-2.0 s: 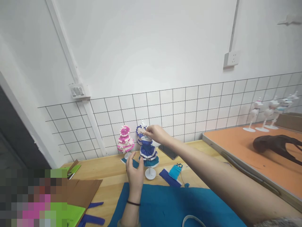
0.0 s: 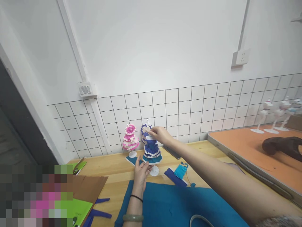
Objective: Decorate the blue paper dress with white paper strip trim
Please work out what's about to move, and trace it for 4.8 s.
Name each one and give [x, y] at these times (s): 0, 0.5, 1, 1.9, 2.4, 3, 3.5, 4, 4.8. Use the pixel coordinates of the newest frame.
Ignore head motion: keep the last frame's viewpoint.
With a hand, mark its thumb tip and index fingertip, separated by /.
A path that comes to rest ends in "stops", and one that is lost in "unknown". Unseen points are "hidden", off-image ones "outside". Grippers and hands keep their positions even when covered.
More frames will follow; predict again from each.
left hand: [149, 161]/[140, 155] [149, 161]/[141, 157] [154, 163]/[140, 158] [155, 166]/[143, 158] [154, 167]/[146, 159] [151, 166]/[144, 158] [153, 166]/[143, 157] [153, 166]/[141, 157] [154, 166]/[146, 157]

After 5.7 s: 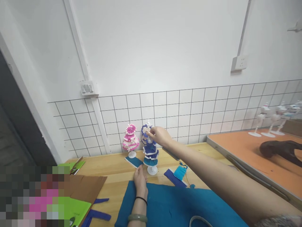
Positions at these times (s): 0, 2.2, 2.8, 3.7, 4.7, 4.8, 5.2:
left hand: [142, 164]/[143, 165] [151, 158]/[151, 162] [151, 158]/[149, 164] [150, 158]/[148, 162] [147, 158]/[150, 158] [146, 158]/[150, 159] [149, 158]/[151, 158]

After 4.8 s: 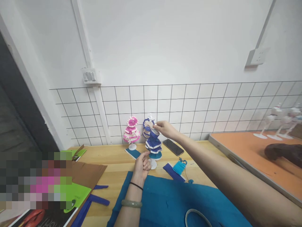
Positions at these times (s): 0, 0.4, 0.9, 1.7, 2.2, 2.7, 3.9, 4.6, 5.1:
left hand: [146, 150]/[150, 152] [149, 152]/[151, 151] [150, 153]/[151, 152] [148, 153]/[150, 152] [145, 152]/[148, 151] [145, 152]/[149, 151] [142, 153]/[145, 152] [142, 151]/[145, 155] [142, 151]/[144, 155]

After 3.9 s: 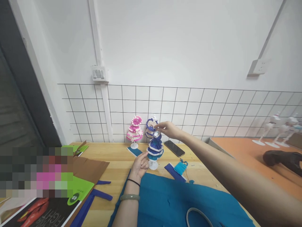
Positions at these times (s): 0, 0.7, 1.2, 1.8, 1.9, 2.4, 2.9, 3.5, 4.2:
left hand: [146, 151]/[148, 150] [147, 149]/[150, 153] [146, 149]/[148, 153] [142, 146]/[144, 151] [141, 145]/[143, 148] [153, 150]/[150, 141] [152, 150]/[150, 141] [152, 150]/[149, 140] [152, 150]/[147, 140]
right hand: [159, 130]/[154, 129] [152, 129]/[152, 128] [152, 129]/[152, 128] [153, 129]/[150, 127] [153, 131]/[150, 126] [156, 143]/[152, 123] stops

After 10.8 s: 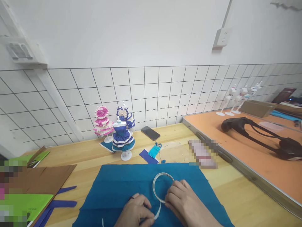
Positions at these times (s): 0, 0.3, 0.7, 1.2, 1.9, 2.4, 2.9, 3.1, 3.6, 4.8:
thin roll of white tape: [164, 188] [165, 190] [160, 185] [158, 184] [159, 183] [160, 183] [160, 182] [163, 183] [163, 184] [162, 182]
black and yellow scissors: hidden hidden hidden hidden [213, 220] [213, 220] [213, 220] [213, 220] hidden [202, 200]
left hand: [152, 221]/outside [152, 224]/outside [159, 219]/[160, 223] [161, 212]/[160, 216] [166, 213]/[165, 213] [166, 208]/[162, 209] [168, 209]/[169, 197] [171, 209]/[174, 204] [174, 205]/[175, 213] [173, 201]/[171, 195]
right hand: [165, 198]/[170, 206] [167, 203]/[172, 210] [165, 195]/[169, 203] [168, 193]/[164, 194] [170, 211]/[170, 219] [173, 201]/[171, 207] [175, 204]/[173, 210] [176, 204]/[175, 211] [176, 203]/[176, 210] [209, 208]/[198, 199]

